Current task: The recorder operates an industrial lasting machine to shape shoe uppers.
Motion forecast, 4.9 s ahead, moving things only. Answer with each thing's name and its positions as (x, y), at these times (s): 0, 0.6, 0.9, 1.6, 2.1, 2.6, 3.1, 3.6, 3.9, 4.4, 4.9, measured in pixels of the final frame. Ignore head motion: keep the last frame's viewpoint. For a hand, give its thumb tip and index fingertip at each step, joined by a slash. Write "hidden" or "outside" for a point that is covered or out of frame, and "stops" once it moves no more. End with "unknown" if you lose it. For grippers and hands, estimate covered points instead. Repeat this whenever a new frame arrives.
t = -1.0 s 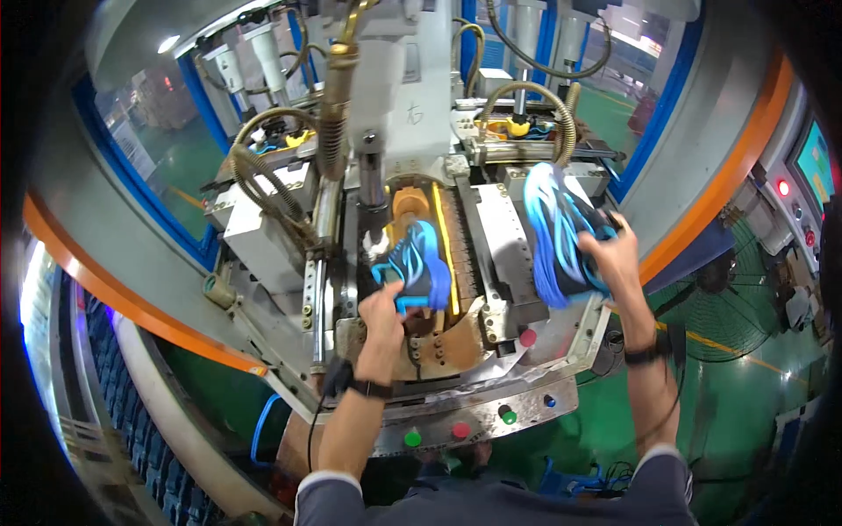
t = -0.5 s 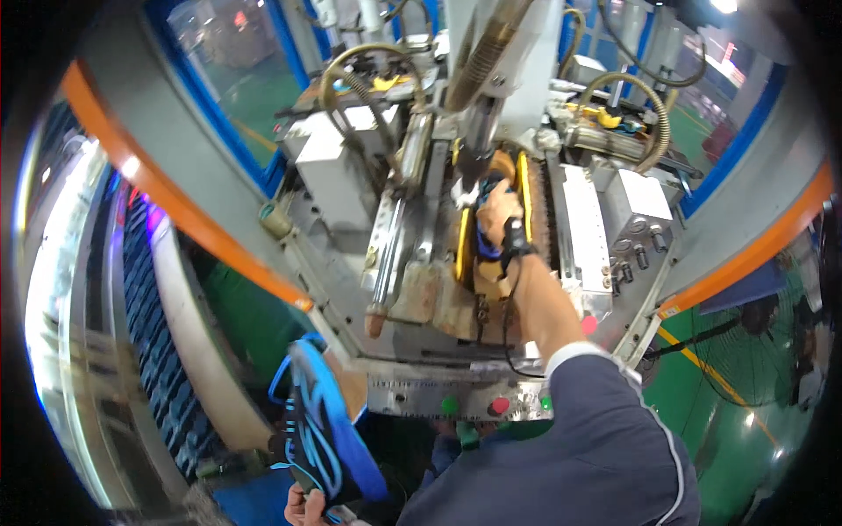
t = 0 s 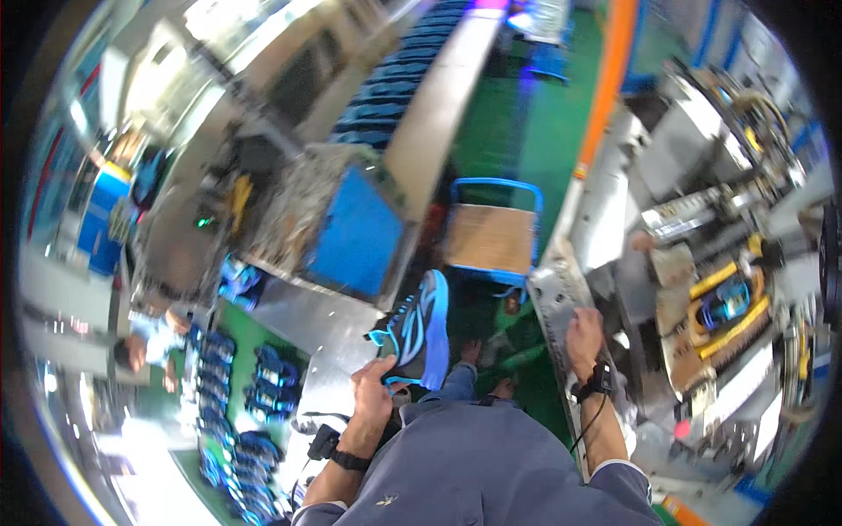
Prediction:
black and blue sneaker: (414, 331) (296, 354) (290, 346) (307, 427) stops
black and blue sneaker: (149, 178) (149, 178) (149, 178) (149, 184) (138, 169) (523, 362) (668, 503) (698, 521) (749, 456) (722, 380) (723, 399)
black and blue sneaker: hidden hidden hidden hidden hidden (782, 389) (782, 389) (746, 401) (736, 416) (598, 375) (494, 441)
left hand: (388, 358)/(392, 358) (287, 361)/(287, 368) (292, 353)/(288, 362) (301, 364)/(308, 369) (226, 295)/(256, 285) (469, 378)/(535, 353) (664, 489)/(681, 458) (719, 389)/(721, 376) (709, 391)/(705, 390) (557, 432)/(556, 424) (460, 463)/(467, 463)
right hand: (580, 320)/(581, 309) (415, 158)/(410, 145) (171, 142)/(150, 145) (155, 167)/(154, 161) (175, 150)/(136, 122) (551, 448)/(628, 424) (649, 524)/(670, 518) outside (754, 463)/(758, 465) (731, 373)/(741, 378) (604, 400)/(607, 391)

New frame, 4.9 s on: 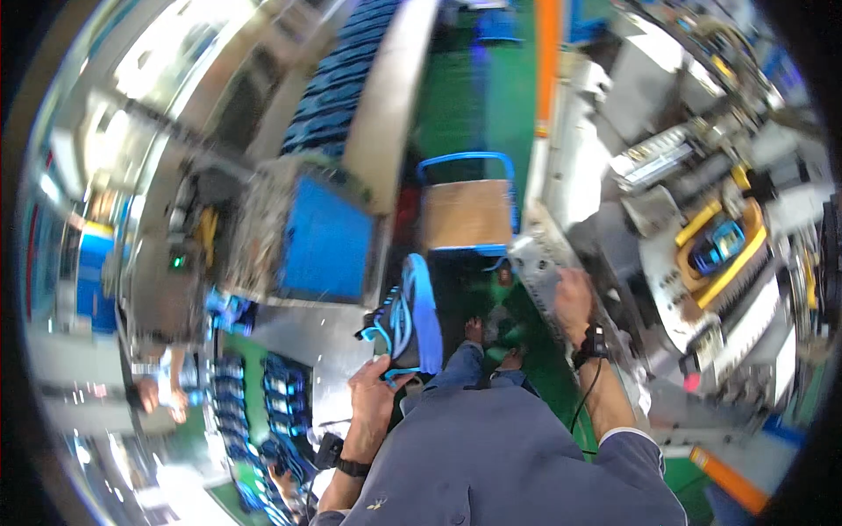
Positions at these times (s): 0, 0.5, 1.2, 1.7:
black and blue sneaker: (408, 320) (296, 366) (274, 374) (274, 374)
left hand: (382, 358)/(391, 359) (298, 384)/(300, 382) (281, 350)/(285, 343) (313, 361)/(313, 336)
right hand: (564, 282)/(565, 269) (521, 317)/(519, 312) (478, 367)/(483, 352) (465, 364)/(467, 359)

